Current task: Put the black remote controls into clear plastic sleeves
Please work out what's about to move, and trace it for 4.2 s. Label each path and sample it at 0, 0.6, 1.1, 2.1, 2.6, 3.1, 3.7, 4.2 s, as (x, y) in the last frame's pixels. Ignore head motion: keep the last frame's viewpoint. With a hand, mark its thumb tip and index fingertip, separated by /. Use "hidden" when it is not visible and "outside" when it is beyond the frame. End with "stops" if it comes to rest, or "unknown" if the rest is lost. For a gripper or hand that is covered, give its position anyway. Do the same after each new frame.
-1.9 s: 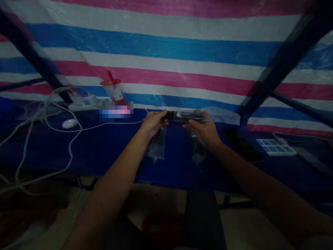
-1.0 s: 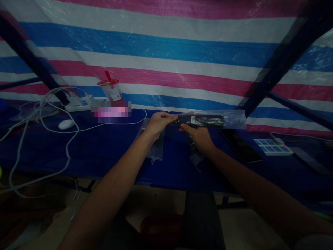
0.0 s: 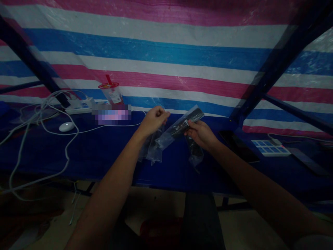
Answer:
black remote control: (185, 125) (162, 141) (163, 145) stops
clear plastic sleeve: (180, 128) (161, 145) stops
black remote control: (194, 147) (194, 147) (193, 141) (190, 123) (189, 115) (187, 106) (184, 100) (179, 108)
clear plastic sleeve: (195, 149) (195, 149) (194, 142) (194, 121) (190, 114) (191, 103) (190, 92) (192, 92)
left hand: (169, 115)/(167, 118) (170, 133)/(171, 128) (169, 131)/(165, 127) (178, 133)/(174, 125) (176, 129)/(170, 122) (174, 124)/(170, 119) (176, 121)/(167, 120) (175, 121)/(168, 120)
right hand: (187, 120)/(186, 122) (185, 132)/(191, 128) unknown

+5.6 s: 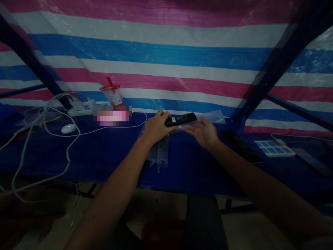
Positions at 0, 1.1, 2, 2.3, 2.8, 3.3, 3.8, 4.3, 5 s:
black remote control: (178, 120) (183, 123) (185, 120) stops
black battery cover: hidden hidden hidden (171, 123) (164, 115) (163, 115) (165, 117) (169, 119) (173, 122)
left hand: (178, 129)/(170, 119) (171, 123)/(170, 123) (172, 120)/(173, 117) (172, 120)/(172, 119) (161, 113)/(163, 112) (160, 115)/(161, 112) (164, 114)/(164, 114) (167, 117)/(167, 115) (170, 118)/(169, 117)
right hand: (201, 115)/(192, 117) (192, 119)/(192, 120) (195, 116)/(196, 117) (195, 117)/(196, 117) (198, 116)/(199, 116) (199, 117)/(198, 117) (197, 117)/(197, 117) stops

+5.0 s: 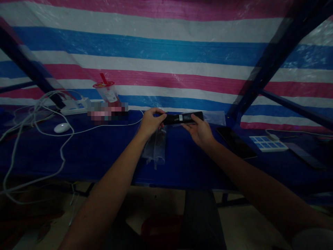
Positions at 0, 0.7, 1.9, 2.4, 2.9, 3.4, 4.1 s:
black remote control: (182, 118) (180, 118) hidden hidden (156, 114) (171, 114) (181, 114)
clear plastic sleeve: (200, 119) (198, 119) (199, 114) (200, 115) (199, 115) (192, 116) (193, 114)
right hand: (191, 115)/(193, 114) (190, 115)/(190, 114) (204, 110)/(199, 109) (202, 112)/(199, 111) (202, 111)/(197, 111) (195, 112)/(192, 111) (186, 115)/(188, 112)

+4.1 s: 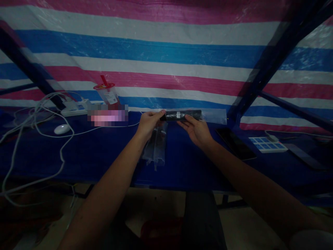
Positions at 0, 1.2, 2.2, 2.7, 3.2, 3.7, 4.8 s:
black remote control: (181, 115) (190, 117) (170, 139) (170, 141) (170, 141) (170, 141) (180, 145)
clear plastic sleeve: (193, 115) (185, 115) (170, 141) (170, 143) (170, 143) (170, 143) (181, 146)
left hand: (165, 110)/(162, 117) (165, 112)/(159, 114) (172, 134)/(172, 131) (140, 127)/(136, 132) (142, 126)/(137, 132) (147, 126)/(142, 131) (147, 120)/(144, 125)
right hand: (185, 116)/(188, 113) (188, 113)/(188, 113) (174, 138)/(172, 129) (182, 126)/(185, 131) stops

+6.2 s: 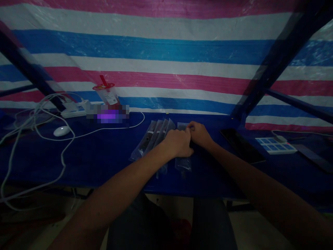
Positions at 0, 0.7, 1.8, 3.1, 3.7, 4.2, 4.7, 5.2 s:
black remote control: (183, 147) (187, 128) (179, 110) (178, 118) (181, 122) (181, 121) (182, 121) (185, 119)
clear plastic sleeve: (183, 149) (188, 126) (194, 98) (198, 121) (202, 126) (202, 126) (203, 125) (206, 124)
left hand: (192, 149)/(188, 134) (187, 125)/(189, 122) (171, 121)/(167, 119) (182, 122)/(172, 120) (177, 120)/(172, 120) (174, 119)/(171, 117) (173, 119)/(171, 116) (177, 125)/(176, 117)
right hand: (188, 129)/(187, 130) (202, 108)/(198, 109) (218, 83)/(205, 90) (199, 111)/(188, 115) (192, 119)/(189, 119) (190, 118)/(187, 119) (190, 118)/(188, 118) (195, 117)/(193, 118)

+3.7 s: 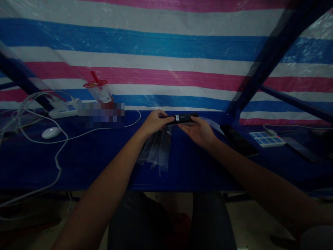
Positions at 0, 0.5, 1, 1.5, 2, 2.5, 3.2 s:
black battery cover: hidden hidden hidden (168, 117) (159, 110) (161, 112) (168, 119)
left hand: (174, 118)/(169, 118) (172, 117)/(168, 115) (171, 116)/(169, 114) (175, 123)/(173, 114) (167, 107)/(165, 115) (170, 111)/(167, 116) (175, 123)/(173, 116)
right hand: (189, 117)/(187, 116) (188, 115)/(185, 116) (188, 115)/(185, 115) (192, 115)/(190, 115) (195, 115)/(194, 115) stops

